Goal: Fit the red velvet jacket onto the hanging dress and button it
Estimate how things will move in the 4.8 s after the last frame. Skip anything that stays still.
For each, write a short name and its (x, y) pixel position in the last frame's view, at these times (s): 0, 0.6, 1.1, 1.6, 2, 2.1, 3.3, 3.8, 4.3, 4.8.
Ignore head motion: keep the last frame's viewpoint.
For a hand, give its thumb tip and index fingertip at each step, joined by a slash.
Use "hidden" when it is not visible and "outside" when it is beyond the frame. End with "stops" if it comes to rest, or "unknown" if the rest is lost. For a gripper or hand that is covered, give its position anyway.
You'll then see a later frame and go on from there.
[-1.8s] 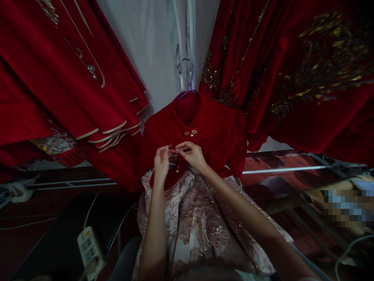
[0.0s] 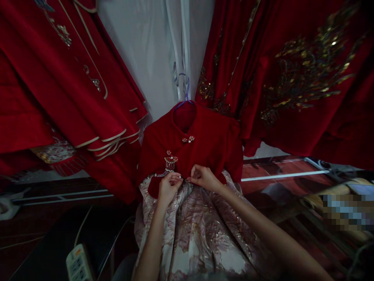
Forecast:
left hand: (181, 178)/(180, 175) (182, 180)/(180, 177) (176, 179)/(174, 174) (182, 179)/(180, 178) (182, 179)/(180, 180) (182, 180)/(180, 180) (173, 156)/(175, 156) (192, 143)/(190, 136) (189, 138)/(190, 138) (169, 133)/(159, 118)
right hand: (188, 178)/(193, 176) (184, 177)/(184, 176) (191, 170)/(191, 168) (189, 177)/(188, 173) (186, 180)/(187, 176) (186, 180)/(187, 176) (190, 182)/(191, 178) (188, 185)/(189, 180) (185, 186)/(185, 179) (178, 132)/(194, 125)

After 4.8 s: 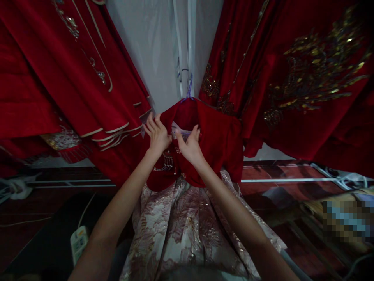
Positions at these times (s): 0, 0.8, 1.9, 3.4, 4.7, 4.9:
red velvet jacket: (193, 144) (192, 130) (150, 166) stops
pink brocade dress: (192, 222) (192, 222) (197, 209) (196, 204) (197, 201) (197, 199)
purple wire hanger: (189, 97) (189, 97) (189, 97) (190, 115) stops
left hand: (170, 130)/(161, 114) (147, 141)/(144, 140) (165, 148)/(162, 153) (184, 130)/(191, 133) (162, 122)/(162, 118) (143, 126)/(145, 120)
right hand: (178, 129)/(194, 123) (234, 108)/(232, 123) (229, 152)/(227, 155) (220, 114)/(222, 117) (223, 113)/(223, 112) (244, 109)/(235, 106)

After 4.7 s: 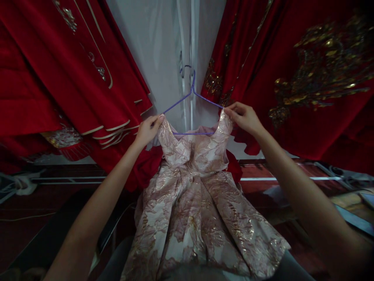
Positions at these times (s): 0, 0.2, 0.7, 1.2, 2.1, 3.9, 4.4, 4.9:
red velvet jacket: (151, 164) (151, 164) (151, 164) (149, 148) (163, 148) (189, 124) (192, 123) (194, 124)
left hand: (163, 119)/(163, 115) (144, 124)/(146, 117) (157, 153)/(153, 151) (158, 105)/(152, 108) (161, 122)/(161, 111) (167, 126)/(168, 119) stops
right hand: (227, 110)/(226, 109) (249, 105)/(240, 103) (225, 110)/(222, 109) (226, 109)/(223, 108) (193, 126)/(194, 128) unknown

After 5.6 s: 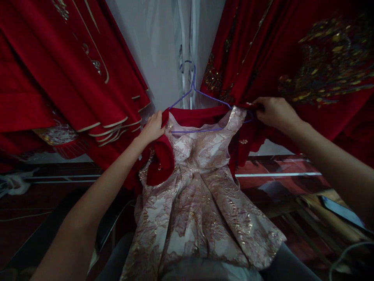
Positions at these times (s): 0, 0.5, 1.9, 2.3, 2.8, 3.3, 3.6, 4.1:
red velvet jacket: (196, 119) (198, 119) (195, 141) (194, 141) (194, 140) (193, 141) (194, 142) (196, 138)
left hand: (165, 125)/(165, 118) (169, 125)/(166, 119) (190, 135)/(191, 127) (188, 137)/(186, 133) (190, 137)/(190, 136) (191, 139)/(191, 138) (193, 137)/(195, 136) (186, 136)/(195, 134)
right hand: (258, 112)/(252, 105) (248, 107)/(256, 103) (195, 132)/(199, 127) (195, 135)/(196, 130) (194, 134)/(193, 129) (193, 137)/(192, 129) (195, 141)/(194, 127) (208, 152)/(212, 147)

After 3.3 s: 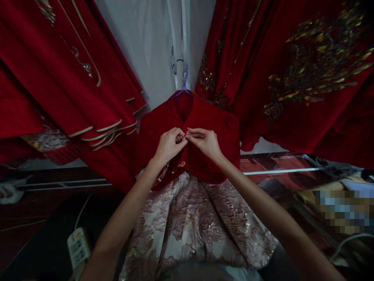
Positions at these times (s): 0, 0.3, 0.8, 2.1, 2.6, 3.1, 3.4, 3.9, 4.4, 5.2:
left hand: (185, 140)/(186, 139) (187, 138)/(190, 137) (181, 137)/(190, 135) (166, 151)/(168, 147) (168, 150)/(168, 148) (175, 176)/(170, 169) (178, 176)/(175, 170) (180, 175)/(178, 170) stops
right hand: (187, 138)/(186, 130) (189, 142)/(188, 127) (203, 152)/(207, 148) (173, 150)/(176, 149) (173, 147)/(175, 147) (193, 165)/(187, 161) (186, 170)/(188, 168) (184, 170)/(185, 170) stops

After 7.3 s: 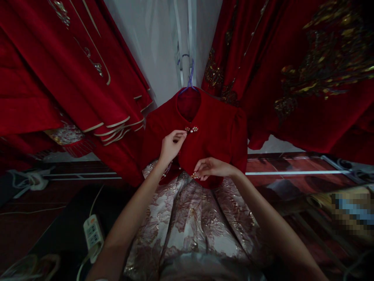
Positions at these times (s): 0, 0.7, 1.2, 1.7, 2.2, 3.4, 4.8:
red velvet jacket: (196, 140) (196, 139) (196, 136) (194, 118) (205, 142) stops
pink brocade dress: (196, 214) (196, 214) (196, 214) (196, 214) (195, 193) (200, 200) (200, 202)
left hand: (186, 136)/(187, 136) (191, 130)/(191, 130) (157, 122)/(150, 105) unknown
right hand: (197, 175)/(195, 173) (198, 164)/(198, 160) (188, 121)/(210, 113) (226, 94)/(229, 108) (238, 106)/(233, 114) (231, 131)/(229, 134) unknown

